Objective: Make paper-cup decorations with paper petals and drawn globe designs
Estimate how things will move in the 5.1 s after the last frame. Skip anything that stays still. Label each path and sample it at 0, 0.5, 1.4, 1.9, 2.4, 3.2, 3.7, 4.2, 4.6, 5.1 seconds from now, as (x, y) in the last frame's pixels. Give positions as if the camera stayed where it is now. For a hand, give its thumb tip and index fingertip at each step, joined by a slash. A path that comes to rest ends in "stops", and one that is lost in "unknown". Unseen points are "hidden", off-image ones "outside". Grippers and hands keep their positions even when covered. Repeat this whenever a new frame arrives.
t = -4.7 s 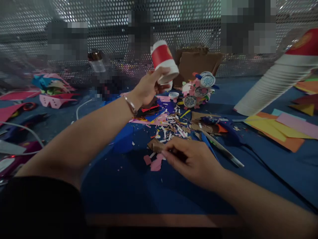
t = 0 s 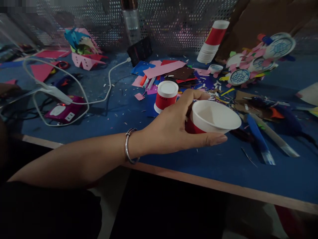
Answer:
red and white paper cup: (213, 121) (211, 120) (212, 112) (215, 115) (218, 117) (227, 102) (219, 93) (224, 85) (224, 79) (227, 77)
small dark snips: (241, 135) (241, 135) (248, 124) (257, 100) (271, 74) hidden hidden hidden hidden (277, 89)
left hand: (229, 142)/(214, 103) (224, 139)/(209, 103) (213, 135)/(202, 95) (225, 133)/(202, 100) (224, 121)/(207, 97) (222, 116)/(214, 114) (215, 106)/(205, 89) (217, 94)/(208, 81) (222, 97)/(204, 77) (228, 97)/(203, 79)

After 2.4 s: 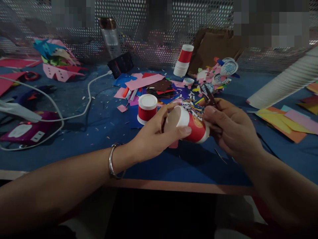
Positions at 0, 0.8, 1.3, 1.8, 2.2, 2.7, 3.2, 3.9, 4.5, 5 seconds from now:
red and white paper cup: (190, 125) (195, 113) (189, 105) (192, 98) (191, 93) (193, 93) (192, 92) (189, 93) (186, 95) (186, 95)
small dark snips: (210, 100) (240, 98) (245, 99) (233, 108) (219, 110) (214, 111) (217, 112) (215, 114) (211, 118) (213, 120)
left hand: (194, 130)/(181, 109) (192, 126)/(187, 123) (186, 117)/(179, 101) (188, 106)/(181, 95) (192, 109)/(177, 91) (195, 109)/(176, 93) (197, 109)/(175, 96) (190, 112)/(171, 99) (180, 113)/(172, 99) (179, 114)/(174, 100)
right hand: (200, 107)/(202, 108) (211, 107)/(217, 112) (220, 102)/(216, 105) (213, 106)/(203, 116) (202, 108)/(199, 121) (198, 111)/(201, 125) (199, 111)/(201, 126) (198, 112)/(203, 128) (194, 114)/(198, 127) (193, 113)/(199, 126)

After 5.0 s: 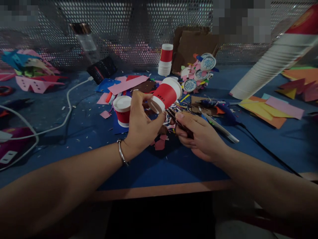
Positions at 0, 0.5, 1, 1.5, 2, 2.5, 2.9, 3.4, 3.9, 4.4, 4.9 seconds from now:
red and white paper cup: (165, 95) (177, 98) (178, 98) (178, 99) (181, 97) (182, 98) (182, 95) (183, 96) (184, 94) (184, 97) (185, 97)
small dark snips: (177, 120) (181, 120) (181, 121) (180, 121) (180, 121) (181, 123) (181, 120) (181, 121) stops
left hand: (163, 115)/(154, 101) (173, 116)/(160, 100) (175, 120)/(160, 106) (170, 109)/(159, 105) (173, 113)/(163, 106) (177, 117)/(166, 107) (174, 108)/(166, 96) (178, 117)/(170, 98) (176, 113)/(169, 92) (180, 119)/(171, 94) (178, 120)/(172, 95)
right hand: (171, 113)/(181, 125) (176, 105)/(180, 121) (177, 108)/(179, 123) (177, 108)/(180, 124) (178, 110)/(180, 127) (179, 111)/(182, 129) (180, 108)/(181, 126) (180, 110)/(181, 126) (181, 110)/(183, 127) (183, 112)/(185, 129) (183, 112)/(183, 129)

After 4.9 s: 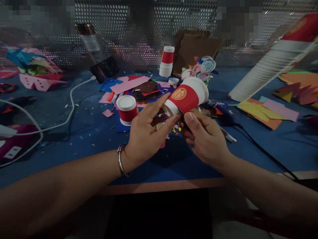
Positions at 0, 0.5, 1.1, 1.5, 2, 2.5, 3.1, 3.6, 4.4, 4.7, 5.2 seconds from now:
red and white paper cup: (186, 97) (188, 96) (191, 94) (189, 95) (187, 96) (191, 90) (187, 99) (186, 98) (188, 95) (187, 96) (185, 99)
left hand: (179, 119)/(174, 95) (180, 119)/(179, 93) (182, 120)/(181, 90) (180, 117)/(175, 90) (181, 116)/(175, 94) (184, 114)/(179, 88) (187, 114)/(179, 98) (184, 111)/(179, 99) (181, 113)/(176, 95) (181, 116)/(175, 92) (180, 118)/(172, 92)

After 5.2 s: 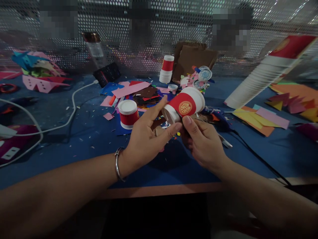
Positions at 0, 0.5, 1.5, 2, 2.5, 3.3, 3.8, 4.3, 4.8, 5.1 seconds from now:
left hand: (179, 123)/(172, 98) (180, 120)/(172, 100) (182, 117)/(177, 101) (181, 126)/(176, 100) (180, 123)/(176, 99) (179, 125)/(177, 99) (181, 117)/(175, 102) (181, 123)/(175, 103) (179, 123)/(174, 103) (178, 124)/(174, 104)

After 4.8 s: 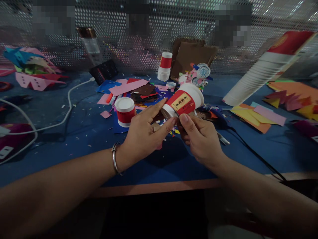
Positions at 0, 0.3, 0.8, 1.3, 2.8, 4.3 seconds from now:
red and white paper cup: (183, 102) (182, 103) (184, 99) (183, 99) (183, 101) (172, 109)
small dark snips: (179, 123) (179, 123) (179, 122) (179, 123) (180, 123) (191, 107)
left hand: (177, 120)/(171, 100) (176, 121)/(171, 101) (179, 112)/(175, 102) (178, 119)/(171, 97) (176, 121)/(174, 97) unknown
right hand: (180, 115)/(181, 135) (179, 116)/(181, 136) (179, 114)/(181, 133) (180, 115)/(182, 135) (181, 113)/(182, 133) (189, 105)/(191, 118)

